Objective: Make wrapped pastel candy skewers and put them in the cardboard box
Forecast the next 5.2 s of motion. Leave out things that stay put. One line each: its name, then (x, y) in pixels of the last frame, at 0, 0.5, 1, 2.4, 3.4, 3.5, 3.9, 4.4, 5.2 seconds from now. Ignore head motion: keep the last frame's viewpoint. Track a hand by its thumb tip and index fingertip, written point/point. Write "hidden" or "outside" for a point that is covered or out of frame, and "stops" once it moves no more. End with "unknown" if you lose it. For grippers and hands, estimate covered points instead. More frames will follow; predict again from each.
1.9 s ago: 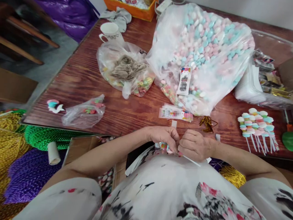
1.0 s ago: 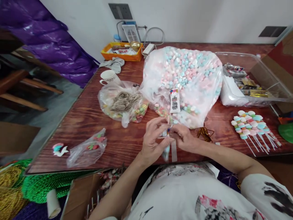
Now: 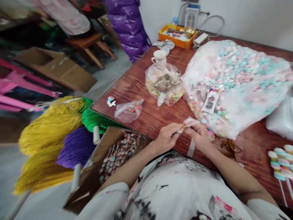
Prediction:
pink and white candy skewer: hidden hidden hidden (268, 157) (234, 134) (226, 132) (235, 138) (233, 142) (234, 141)
clear printed candy wrapper: hidden hidden hidden hidden (203, 127) (201, 128) (202, 128) (201, 131) (203, 134)
left hand: (183, 135)/(188, 130) (122, 151)/(123, 152) (201, 129)/(201, 130) (198, 130)/(198, 131) (201, 132)/(195, 132) (201, 133)/(195, 132) (203, 135)/(197, 136) (203, 139)/(200, 138) (204, 142)/(201, 143)
right hand: (186, 130)/(188, 133) (203, 139)/(202, 140) (245, 161)/(240, 161) (292, 170)/(289, 169) (270, 147)/(268, 148) (260, 144)/(259, 144) (277, 158)/(268, 156) (268, 156)/(264, 153) (270, 151)/(266, 151)

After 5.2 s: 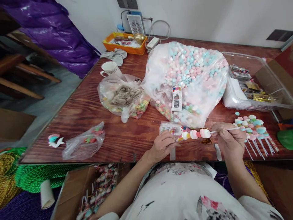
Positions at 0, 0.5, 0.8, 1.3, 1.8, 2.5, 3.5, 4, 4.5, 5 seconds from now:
pink and white candy skewer: (197, 134) (196, 140) (191, 139) (189, 141) (187, 139) (178, 146) (179, 143) (178, 143) (183, 141) (178, 150)
clear printed candy wrapper: (175, 137) (178, 144) (176, 140) (179, 144) (177, 143) (177, 147) (178, 144) (178, 143) (182, 142) (178, 151)
left hand: (178, 144)/(175, 146) (176, 145)/(175, 147) (177, 147)/(175, 148) (186, 152)/(186, 146) (189, 152)/(182, 144) (189, 156)/(186, 144) (189, 152)/(184, 147) (181, 140)/(181, 144) (187, 138)/(186, 140) (188, 143)/(183, 147)
right hand: (221, 132)/(219, 133) (216, 131)/(214, 134) (213, 137)/(210, 139) (209, 136)/(205, 139) (202, 129)/(201, 132) (178, 143)/(179, 149) (182, 136)/(182, 139) (185, 131)/(184, 135) (187, 136)/(185, 140) (192, 140)/(184, 138)

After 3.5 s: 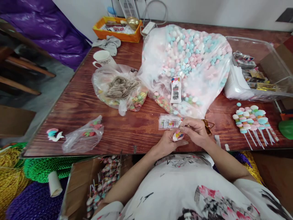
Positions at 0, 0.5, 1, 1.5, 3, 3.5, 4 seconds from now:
pink and white candy skewer: (178, 135) (177, 134) (182, 133) (177, 142) (180, 140) (177, 139) (177, 138)
clear printed candy wrapper: (177, 136) (177, 135) (182, 133) (177, 143) (179, 141) (177, 140) (176, 140)
gold twist tie: hidden hidden hidden hidden hidden (219, 114) (223, 120)
left hand: (188, 144)/(183, 139) (180, 131)/(180, 136) (186, 130)/(185, 131) (187, 135)/(182, 139) (183, 135)/(184, 137) (181, 136)/(181, 136) (183, 133)/(182, 135)
right hand: (181, 127)/(181, 131) (184, 123)/(183, 126) (186, 128)/(184, 132) (191, 132)/(183, 130) (206, 114)/(204, 116) (222, 116)/(222, 119) (224, 121)/(223, 125)

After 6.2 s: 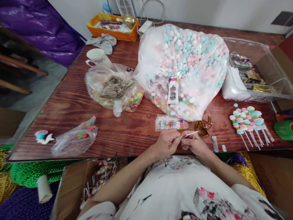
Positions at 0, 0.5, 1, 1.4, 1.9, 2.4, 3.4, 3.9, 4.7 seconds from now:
pink and white candy skewer: (183, 140) (168, 156) (166, 161) (167, 160) (169, 141) (154, 118) (156, 131) hidden hidden
clear printed candy wrapper: (183, 142) (167, 156) (165, 160) (165, 159) (169, 141) (154, 117) (155, 132) hidden hidden
gold twist tie: (183, 134) (179, 149) (176, 162) (172, 162) (165, 151) (156, 137) (159, 130) hidden hidden
left hand: (181, 138)/(177, 146) (177, 155)/(176, 157) (175, 163)/(174, 164) (168, 162)/(165, 162) (168, 144)/(168, 145) (163, 120)/(168, 119) (152, 137)/(160, 130) unknown
right hand: (181, 140)/(183, 143) (185, 157)/(182, 157) (180, 161)/(178, 160) (174, 159)/(174, 158) (175, 147)/(174, 145) (163, 130)/(160, 137) (158, 135)/(162, 136) (162, 146)/(160, 149) (261, 133)/(264, 130)

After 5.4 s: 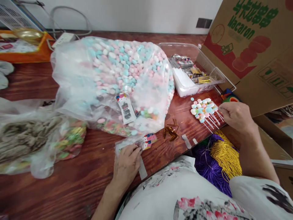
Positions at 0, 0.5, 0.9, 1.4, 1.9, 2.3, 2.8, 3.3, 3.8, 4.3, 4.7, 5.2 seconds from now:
blue and white candy skewer: hidden hidden hidden hidden hidden hidden (168, 139) (161, 141) (162, 144) (161, 150) (157, 154) (147, 163)
clear printed candy wrapper: hidden hidden hidden hidden hidden hidden (140, 147) (136, 150) (137, 151) (144, 157) (144, 161) (142, 164)
left hand: (139, 152)/(141, 149) (139, 151)/(140, 150) (139, 150)/(140, 151) (140, 149)/(138, 152) (136, 152)/(139, 155) (135, 153)/(136, 155) (135, 151)/(136, 151) (138, 156)/(140, 156) (139, 157)/(141, 158) (140, 161)/(142, 161) (145, 166)/(145, 158) (152, 170)/(147, 167)
right hand: (220, 109)/(219, 112) (204, 114)/(202, 116) (216, 118)/(216, 121) (213, 121)/(214, 125) (206, 119)/(207, 123) (217, 123)/(215, 127) (191, 135)/(189, 137) (184, 138)/(179, 141) (186, 143)/(181, 146) (181, 141)/(178, 145) (179, 146)/(174, 150) (167, 152)/(166, 157)

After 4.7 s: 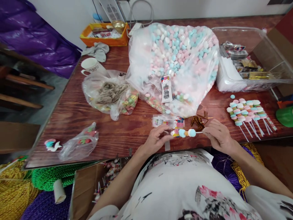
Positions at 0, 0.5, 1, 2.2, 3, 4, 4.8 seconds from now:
blue and white candy skewer: (185, 133) (174, 136) (172, 133) (171, 142) (171, 141) (168, 138) (161, 142)
clear printed candy wrapper: (172, 133) (169, 136) (169, 134) (168, 143) (170, 141) (168, 138) (162, 141)
left hand: (173, 137)/(173, 132) (176, 144)/(173, 140) (163, 136)/(167, 134) (174, 150)/(177, 127) (179, 157)/(182, 124) (177, 147)/(176, 137) (168, 137)/(171, 139)
right hand: (207, 134)/(202, 135) (194, 134)/(192, 138) (193, 131)/(192, 134) (186, 137)/(187, 140) (180, 138)/(181, 140) (173, 135)/(174, 138) (181, 129)/(179, 134)

